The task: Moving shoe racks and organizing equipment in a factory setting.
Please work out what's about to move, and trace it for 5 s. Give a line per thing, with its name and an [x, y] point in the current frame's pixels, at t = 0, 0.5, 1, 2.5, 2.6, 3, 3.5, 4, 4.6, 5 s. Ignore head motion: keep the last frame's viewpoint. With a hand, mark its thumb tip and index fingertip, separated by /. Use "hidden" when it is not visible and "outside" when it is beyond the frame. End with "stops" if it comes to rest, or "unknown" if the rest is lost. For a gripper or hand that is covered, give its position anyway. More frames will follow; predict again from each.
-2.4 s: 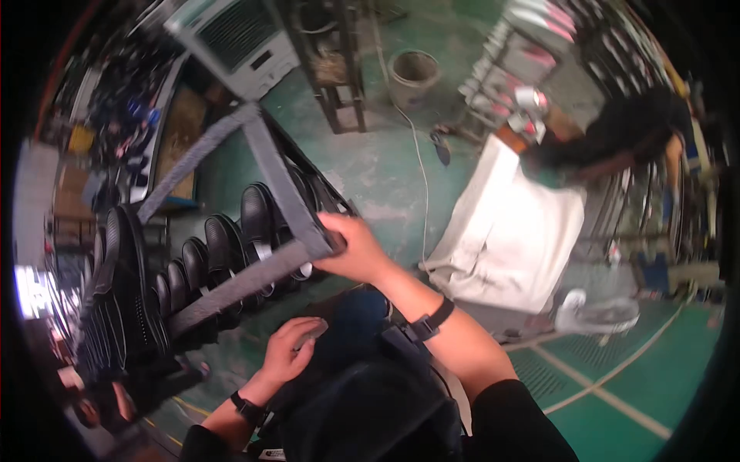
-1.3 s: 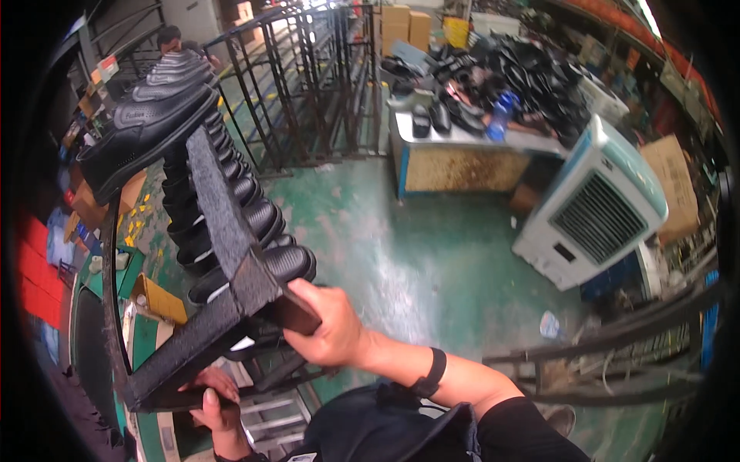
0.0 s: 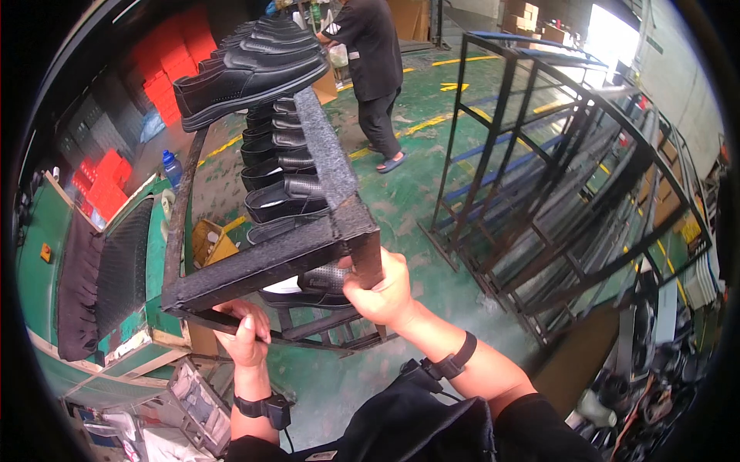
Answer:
black metal rack loaded with black shoes: [277, 196] [295, 91] [290, 60] [205, 71] [197, 75] [173, 92] [140, 119] [111, 145] [85, 177] [74, 195]
left hand: [248, 320]/[244, 315] [286, 143]/[276, 154] [302, 81]/[295, 90] [225, 70]/[222, 71] [214, 74]/[211, 75] [185, 88]/[182, 90] [147, 114]/[145, 115] [115, 144]/[114, 145] [89, 175]/[88, 177] [76, 195]/[76, 196]
right hand: [351, 277]/[346, 262] [342, 120]/[340, 114] [326, 72]/[326, 70] [226, 67]/[225, 67] [215, 72]/[215, 72] [186, 85]/[185, 85] [150, 109]/[149, 110] [119, 138]/[119, 138] [92, 169]/[92, 169] [79, 190]/[79, 189]

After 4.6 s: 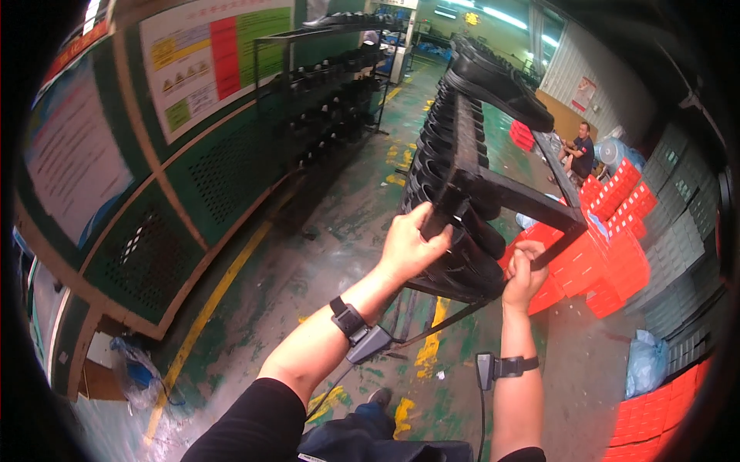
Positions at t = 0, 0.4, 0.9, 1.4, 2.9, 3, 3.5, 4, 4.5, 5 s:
black metal rack loaded with black shoes: [462, 191] [467, 138] [467, 99] [465, 86] [447, 60] [447, 59] [445, 56] stops
left hand: [447, 230]/[440, 223] [461, 131]/[458, 131] [468, 96]/[466, 95] [461, 76]/[459, 77] [443, 52]/[443, 53] [443, 52]/[443, 52] [443, 48]/[442, 49] [429, 93]/[425, 95] [438, 109]/[434, 110] [447, 103]/[445, 105]
right hand: [519, 251]/[521, 248] [504, 152]/[504, 151] [497, 107]/[497, 106] [482, 85]/[483, 84] [458, 56]/[459, 56] [458, 56]/[459, 55] [456, 53]/[456, 52] stops

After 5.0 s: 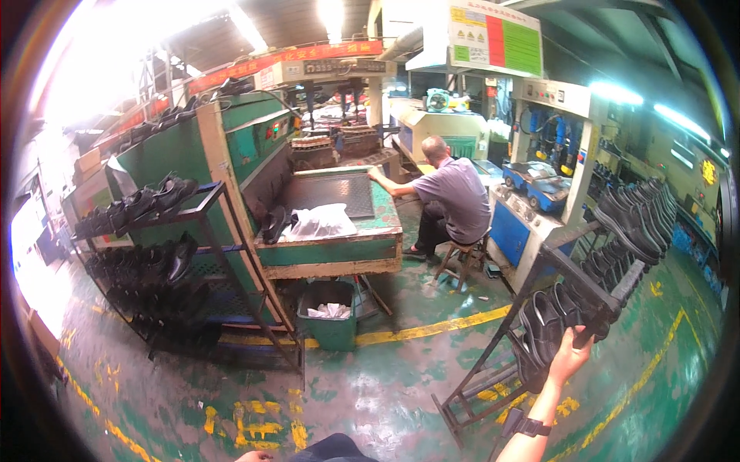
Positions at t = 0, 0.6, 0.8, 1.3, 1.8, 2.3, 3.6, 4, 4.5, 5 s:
black metal rack loaded with black shoes: [572, 303] [562, 319] [551, 333] stops
left hand: [270, 461]/[274, 459] [253, 459]/[256, 455] outside [230, 453]/[233, 453] [237, 443]/[240, 442] [237, 402]/[239, 401] [209, 409]/[212, 411] [195, 400]/[201, 398] [174, 402]/[180, 402] [99, 383]/[108, 377]
right hand: [572, 331]/[577, 331] [571, 345]/[594, 336] [512, 408]/[528, 402] [375, 446]/[380, 444] [358, 404]/[361, 406] [385, 374]/[385, 377] [323, 443]/[325, 444] [272, 434]/[271, 436] [186, 397]/[188, 405] [110, 373]/[117, 393]

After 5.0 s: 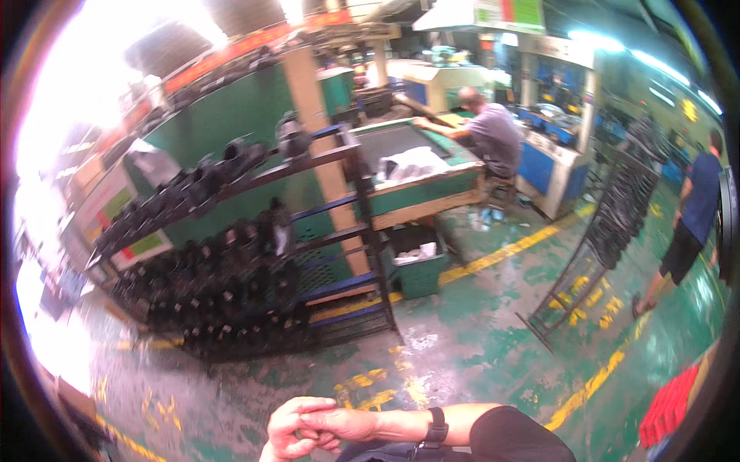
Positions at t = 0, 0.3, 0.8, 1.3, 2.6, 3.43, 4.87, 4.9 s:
left hand: [317, 444]/[324, 421] outside/[218, 456] unknown
right hand: [302, 415]/[323, 437] outside outside [113, 443]/[121, 448] [66, 384]/[71, 389] [57, 351]/[60, 357] [65, 316]/[65, 321] [66, 315]/[65, 320]

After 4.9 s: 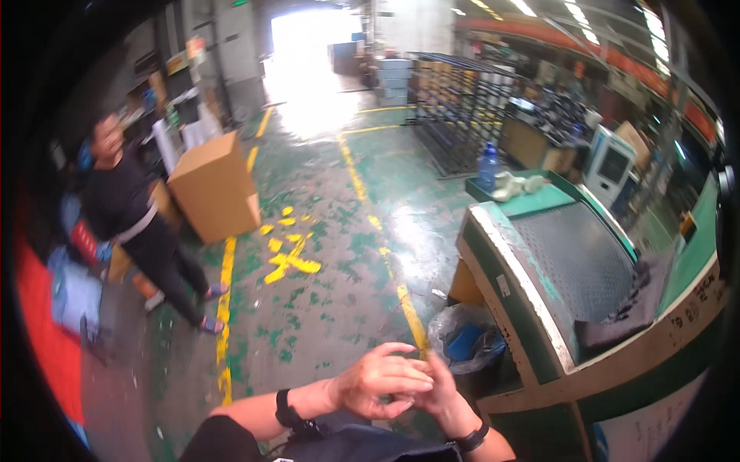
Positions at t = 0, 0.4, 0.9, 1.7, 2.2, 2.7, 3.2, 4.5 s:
empty metal rack with blue-wrapped rails: [443, 115] [443, 115] [443, 115] [443, 115] [443, 115] [443, 115] [443, 115] [455, 86]
left hand: [407, 401]/[429, 387] [381, 247]/[392, 231] [383, 150]/[388, 149] [393, 101]/[401, 100] [402, 101]/[409, 97] [386, 108]/[385, 108] [398, 103]/[398, 104] [422, 84]/[425, 84]
right hand: [425, 353]/[393, 364] [368, 239]/[367, 264] [370, 161]/[365, 178] [388, 107]/[383, 110] [404, 95]/[397, 98] [430, 119]/[428, 122] [445, 106]/[445, 110] [466, 81]/[464, 83]

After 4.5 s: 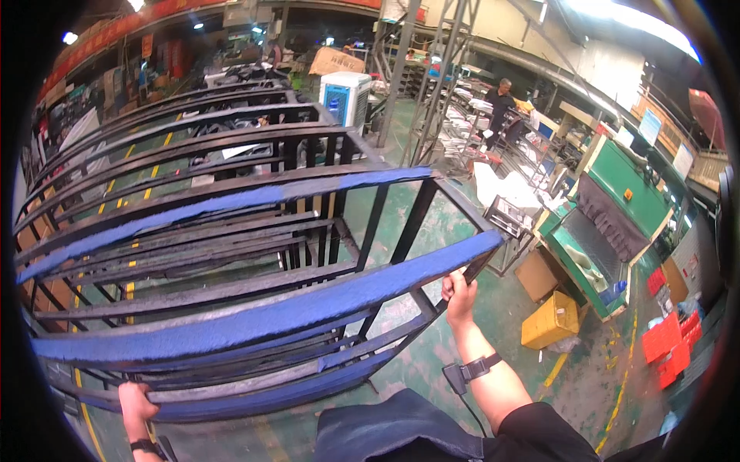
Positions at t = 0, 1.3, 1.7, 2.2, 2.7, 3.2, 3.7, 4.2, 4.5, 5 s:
empty metal rack with blue-wrapped rails: [266, 306] [355, 246] [391, 239] [418, 224] [409, 225] [411, 232] [414, 209] [431, 189] [440, 179] [434, 176]
left hand: [154, 406]/[148, 394] [383, 320]/[365, 325] [451, 307]/[440, 316] [491, 239]/[483, 239] [504, 250]/[491, 239] [494, 326]/[491, 333] [499, 305]/[497, 317] [484, 232]/[479, 237] [474, 200]/[468, 201] [476, 172]/[468, 171]
right hand: [454, 270]/[449, 278] [490, 173]/[485, 177] [484, 149]/[481, 154] [483, 132]/[482, 137] [479, 144]/[480, 145] [480, 182]/[473, 190] [482, 174]/[481, 177] [489, 158]/[485, 159] [494, 151]/[490, 150] [488, 175]/[484, 175]

